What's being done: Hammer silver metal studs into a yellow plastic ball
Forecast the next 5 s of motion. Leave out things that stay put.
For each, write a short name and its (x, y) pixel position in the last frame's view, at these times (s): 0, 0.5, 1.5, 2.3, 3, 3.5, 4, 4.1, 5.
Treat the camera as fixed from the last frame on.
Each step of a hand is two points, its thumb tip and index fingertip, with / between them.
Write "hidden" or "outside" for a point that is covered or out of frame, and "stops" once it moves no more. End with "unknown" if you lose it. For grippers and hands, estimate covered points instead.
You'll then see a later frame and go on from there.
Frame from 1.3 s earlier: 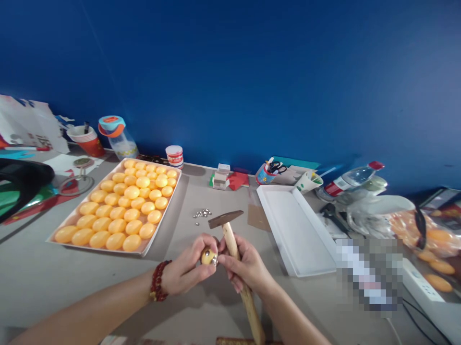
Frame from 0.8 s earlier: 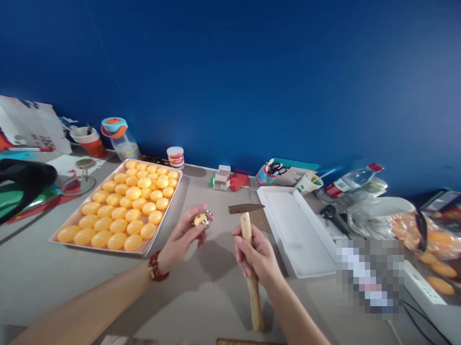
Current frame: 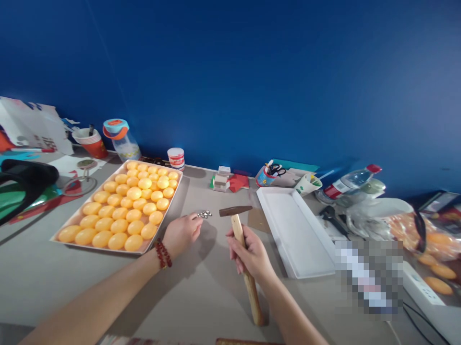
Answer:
wooden-handled hammer: (244, 257) (237, 262) (238, 264) (237, 263) (237, 263) (237, 262) (237, 263) (240, 263) (238, 246)
yellow ball with silver studs: (197, 232) (202, 241) (214, 238) (215, 240) (214, 241) (215, 243) (216, 244) (217, 244) (207, 230)
left hand: (201, 226)/(202, 231) (217, 241)/(213, 246) (215, 244)/(223, 231) (216, 248)/(223, 232) (215, 248)/(222, 232) (218, 251)/(223, 235) (218, 253)/(223, 235) (219, 254)/(223, 236) (207, 236)/(213, 223)
right hand: (228, 237)/(229, 236) (218, 247)/(222, 246) (224, 242)/(225, 248) (222, 245)/(225, 249) (222, 245)/(224, 248) (222, 246)/(225, 249) (222, 247)/(226, 250) (222, 247)/(227, 249) (231, 250)/(228, 245)

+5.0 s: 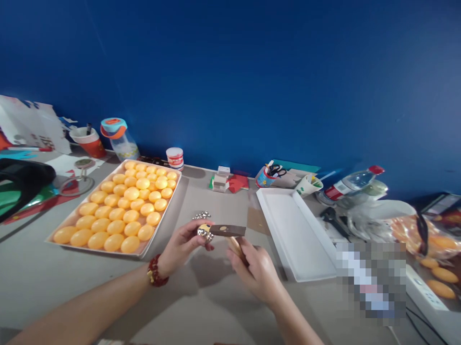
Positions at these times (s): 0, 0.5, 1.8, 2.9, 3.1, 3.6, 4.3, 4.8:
wooden-handled hammer: (237, 248) (235, 247) (236, 263) (232, 264) (236, 261) (245, 260) (231, 268) (228, 267)
yellow ball with silver studs: (205, 232) (204, 229) (217, 255) (211, 261) (210, 250) (204, 239) (206, 250) (208, 243)
left hand: (206, 238)/(212, 225) (202, 231)/(211, 222) (209, 249)/(223, 250) (214, 275)/(223, 250) (215, 263)/(219, 238) (208, 248)/(211, 230) (208, 266)/(209, 248) (215, 257)/(212, 237)
right hand: (230, 253)/(227, 247) (229, 251)/(226, 245) (212, 267)/(216, 248) (216, 270)/(211, 252) (220, 261)/(216, 244) (231, 243)/(227, 228) (217, 246)/(216, 245) (218, 243)/(215, 243)

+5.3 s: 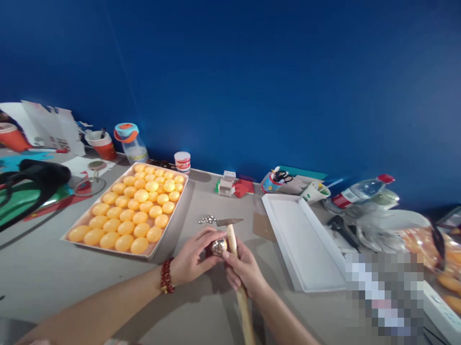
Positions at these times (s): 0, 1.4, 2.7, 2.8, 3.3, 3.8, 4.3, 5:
wooden-handled hammer: (237, 271) (239, 269) (231, 231) (231, 231) (250, 258) (248, 267) (253, 266) (251, 269)
yellow ball with silver studs: (219, 247) (201, 244) (198, 240) (200, 239) (214, 240) (217, 244) (220, 243) (221, 251)
left hand: (221, 258)/(228, 235) (208, 223)/(207, 243) (198, 217)/(205, 239) (198, 218)/(208, 237) (211, 233)/(218, 227) (215, 241)/(224, 234) (216, 243)/(224, 231) (220, 254)/(230, 242)
right hand: (226, 249)/(224, 244) (229, 242)/(227, 241) (219, 221)/(219, 220) (219, 220)/(218, 220) (229, 234)/(232, 239) (231, 251)/(233, 247) (236, 249)/(237, 247) (236, 243)/(234, 248)

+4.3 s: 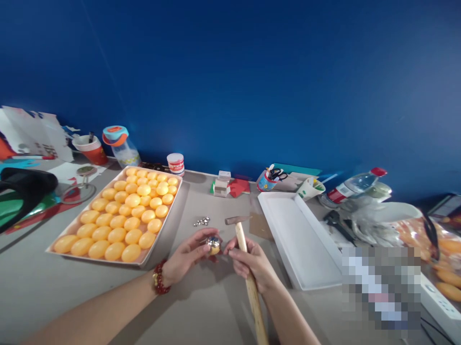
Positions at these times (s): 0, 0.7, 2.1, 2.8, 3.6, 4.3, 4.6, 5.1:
wooden-handled hammer: (247, 267) (245, 271) (246, 271) (240, 273) stops
yellow ball with silver studs: (213, 245) (214, 253) (216, 259) (215, 250) (214, 250) stops
left hand: (209, 246)/(217, 233) (214, 257)/(223, 243) (212, 255)/(225, 246) (216, 258)/(222, 236) (218, 260)/(222, 238) (218, 260)/(222, 243) (219, 260)/(224, 247) (219, 262)/(224, 249)
right hand: (229, 251)/(231, 248) (229, 245)/(228, 250) (228, 242)/(233, 247) (225, 251)/(226, 257) stops

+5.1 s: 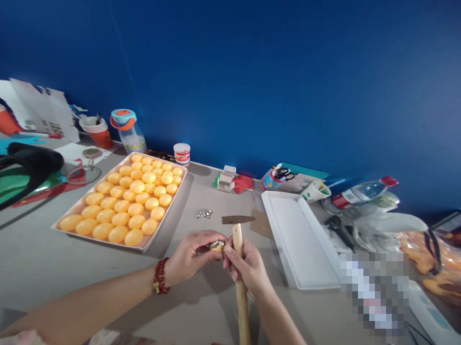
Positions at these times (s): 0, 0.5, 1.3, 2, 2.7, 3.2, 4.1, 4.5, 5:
wooden-handled hammer: (240, 268) (240, 269) (252, 260) (240, 254) (246, 253) (252, 247) (223, 225) (219, 224) (243, 247)
yellow ball with silver studs: (217, 246) (217, 247) (212, 231) (211, 230) (212, 232) (209, 229) (211, 257) (208, 253) (208, 249)
left hand: (220, 254)/(226, 242) (221, 254)/(226, 242) (214, 239)/(219, 223) (214, 238)/(219, 221) (213, 238)/(218, 222) (210, 237)/(213, 223) (217, 271)/(215, 250) (215, 266)/(215, 246) (214, 261)/(219, 241)
right hand: (227, 245)/(228, 250) (227, 245)/(229, 251) (242, 248)/(236, 247) (236, 255)/(230, 247) (241, 251)/(235, 246) (246, 247)/(241, 241) (212, 219)/(212, 216) (211, 216)/(211, 216) (222, 229)/(226, 228)

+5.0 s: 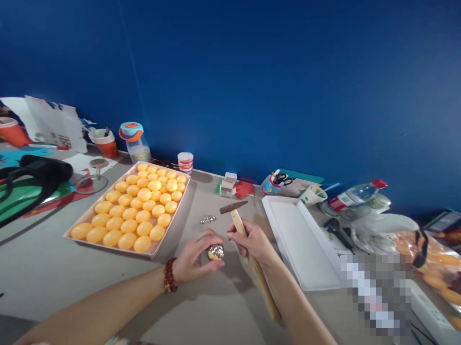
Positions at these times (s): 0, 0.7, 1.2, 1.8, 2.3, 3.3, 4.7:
wooden-handled hammer: (248, 249) (250, 268) (250, 269) (247, 270) stops
left hand: (221, 264)/(225, 244) (220, 255)/(227, 238) (216, 249)/(228, 237) (217, 249)/(222, 237) (218, 246)/(224, 241) (223, 253)/(227, 233) (220, 254)/(227, 237)
right hand: (228, 233)/(231, 232) (234, 249)/(237, 249) (234, 249)/(235, 251) (231, 250)/(231, 252) stops

